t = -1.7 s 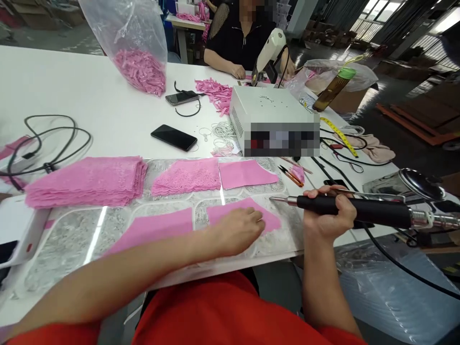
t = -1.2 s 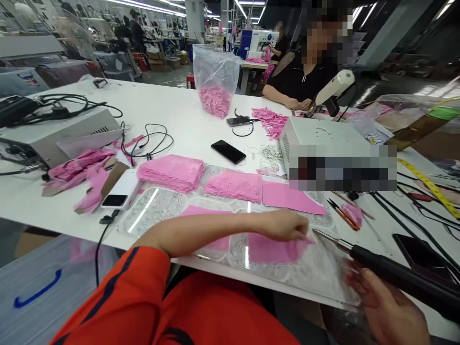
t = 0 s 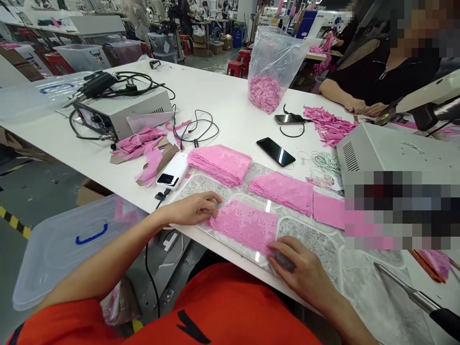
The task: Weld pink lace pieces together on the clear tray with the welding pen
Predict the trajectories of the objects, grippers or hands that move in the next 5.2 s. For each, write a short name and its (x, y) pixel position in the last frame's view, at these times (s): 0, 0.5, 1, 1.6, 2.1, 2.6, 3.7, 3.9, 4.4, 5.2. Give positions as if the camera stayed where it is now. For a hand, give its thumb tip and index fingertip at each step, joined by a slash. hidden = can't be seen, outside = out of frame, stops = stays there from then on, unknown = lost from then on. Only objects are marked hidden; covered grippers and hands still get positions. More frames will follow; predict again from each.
lined pink lace panel: (243, 224) (243, 223) (239, 132) (220, 156) stops
lined pink lace panel: (240, 229) (242, 227) (239, 135) hidden hidden hidden hidden hidden hidden hidden
sheer pink lace piece: (284, 189) (284, 189) (284, 189) (284, 189) (272, 182) (255, 220) (258, 217) (258, 217) (255, 223) (249, 221)
left hand: (208, 214)/(214, 221) (209, 214)/(211, 219) (209, 124)/(206, 129) (255, 182)/(256, 185) (267, 171)/(267, 175) (227, 213)/(223, 218) (231, 233)/(235, 233) (232, 233)/(235, 233) (232, 230)/(238, 226) (250, 190)/(254, 191)
right hand: (273, 254)/(267, 247) (273, 243)/(269, 248) (267, 135)/(267, 139) (288, 189)/(286, 189) (280, 193)/(283, 183) (280, 243)/(269, 240) (244, 227)/(242, 232) (244, 227)/(243, 232) (273, 245)/(273, 250) (265, 184)/(263, 188)

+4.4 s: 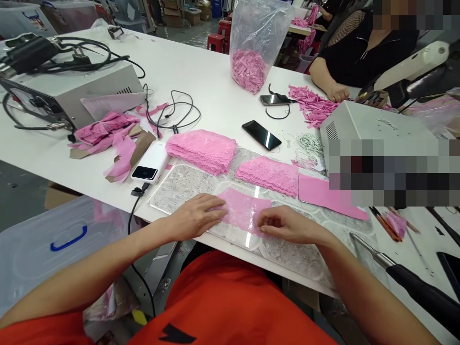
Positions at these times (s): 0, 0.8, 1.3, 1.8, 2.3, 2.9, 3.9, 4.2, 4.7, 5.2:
sheer pink lace piece: (270, 172) (270, 172) (270, 172) (270, 172) (270, 171) (292, 172) (339, 237) stops
plain pink fabric piece: (328, 196) (328, 196) (328, 196) (328, 196) (328, 196) (328, 196) (328, 196) (329, 190) (324, 188) (331, 205)
left hand: (220, 220)/(226, 215) (237, 177)/(240, 178) (237, 168)/(237, 174) (239, 168)/(237, 174) (245, 164)/(245, 168) (280, 167)/(274, 168) (307, 191)/(305, 192) (306, 189)/(303, 194) (312, 185)/(307, 189) (311, 204)/(305, 206)
right hand: (261, 231)/(261, 235) (252, 170)/(249, 174) (253, 170)/(254, 176) (255, 170)/(253, 176) (252, 168)/(250, 172) (309, 151)/(303, 157) (350, 215)/(343, 216) (345, 204)/(338, 206) (325, 200)/(324, 194) (352, 221)/(341, 218)

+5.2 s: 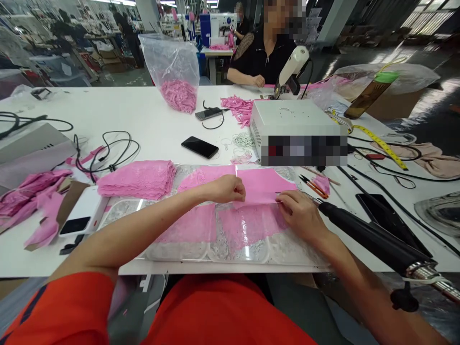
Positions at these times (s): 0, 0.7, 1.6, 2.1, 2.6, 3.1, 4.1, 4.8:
plain pink fabric piece: (262, 194) (259, 221) (261, 220) (256, 227) (253, 228) (252, 226) stops
left hand: (242, 199)/(239, 203) (237, 229)/(236, 238) (239, 233)/(239, 237) (284, 211)/(285, 214) (285, 208)/(285, 214) (285, 207)/(284, 212) (291, 210)/(290, 217) (292, 212)/(297, 211)
right hand: (281, 201)/(275, 201) (294, 230)/(280, 221) (296, 227)/(287, 216) (304, 225)/(297, 221) (303, 224)/(295, 218) (297, 217)/(290, 212) (301, 219)/(295, 215) (297, 217)/(293, 219)

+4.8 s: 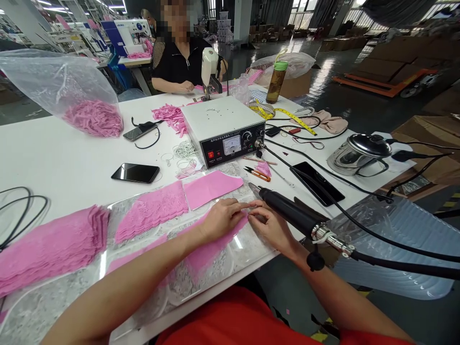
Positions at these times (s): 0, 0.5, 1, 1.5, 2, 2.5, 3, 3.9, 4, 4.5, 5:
plain pink fabric piece: (212, 244) (212, 244) (211, 244) (212, 244) (212, 244) (212, 244) (213, 245) (212, 244) (211, 245) (210, 235) (173, 245)
left hand: (245, 212)/(249, 208) (243, 211)/(245, 215) (245, 213)/(247, 213) (245, 213)/(245, 217) (245, 214)/(245, 219) (245, 214)/(245, 218) (247, 216)/(247, 219) (246, 218)/(248, 219) (246, 217)/(247, 218) (206, 210)/(207, 213) (139, 241)/(141, 242)
right hand: (250, 215)/(248, 218) (249, 217)/(251, 221) (248, 217)/(251, 222) (249, 217)/(250, 221) (249, 217)/(250, 221) (248, 217)/(250, 221) (248, 217)/(249, 221) (250, 217)/(248, 218) (249, 217)/(249, 219) (252, 220)/(252, 216) (190, 256)/(192, 259)

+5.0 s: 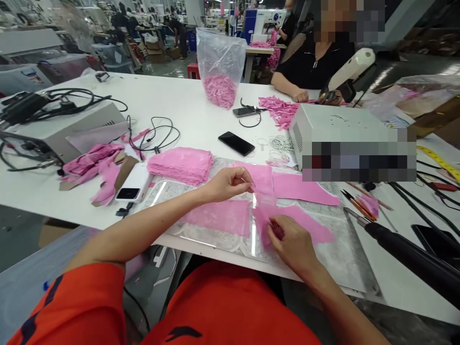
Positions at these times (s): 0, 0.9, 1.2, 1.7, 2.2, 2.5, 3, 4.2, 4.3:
plain pink fabric piece: (266, 206) (214, 212) (215, 214) (221, 218) (222, 215) (221, 215) (220, 214) (223, 204) (223, 204)
plain pink fabric piece: (305, 226) (305, 226) (305, 226) (305, 226) (305, 226) (305, 226) (305, 226) (286, 222) (284, 220)
left hand: (249, 186)/(250, 188) (180, 215)/(185, 218) (185, 212)/(189, 215) (208, 205)/(209, 207) (199, 205)/(201, 199) (197, 214)/(199, 210) (194, 217)/(199, 212) (246, 216)/(260, 216) (251, 215)/(261, 215)
right hand: (269, 223)/(268, 227) (246, 225)/(234, 228) (244, 227)/(236, 228) (243, 214)/(236, 213) (247, 205)/(241, 204) (246, 203)/(243, 207) (248, 199)/(242, 198) (313, 238)/(301, 231) (329, 238)/(318, 228)

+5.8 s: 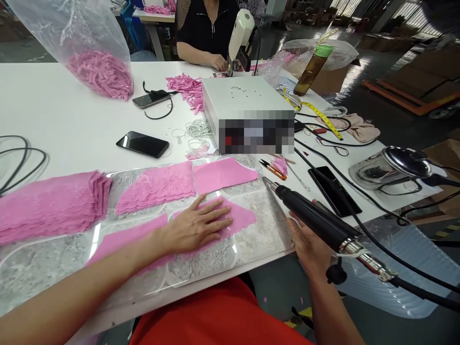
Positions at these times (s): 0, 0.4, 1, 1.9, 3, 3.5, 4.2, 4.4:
black welding pen: (316, 218) (335, 220) (371, 226) (362, 227) hidden (247, 268) (236, 273) (232, 274)
left hand: (220, 236)/(234, 222) (220, 236)/(233, 220) (221, 238)/(232, 222) (222, 238)/(233, 222) (170, 260)/(193, 250) (181, 262)/(192, 261) (169, 263)/(192, 260) (168, 263)/(192, 259)

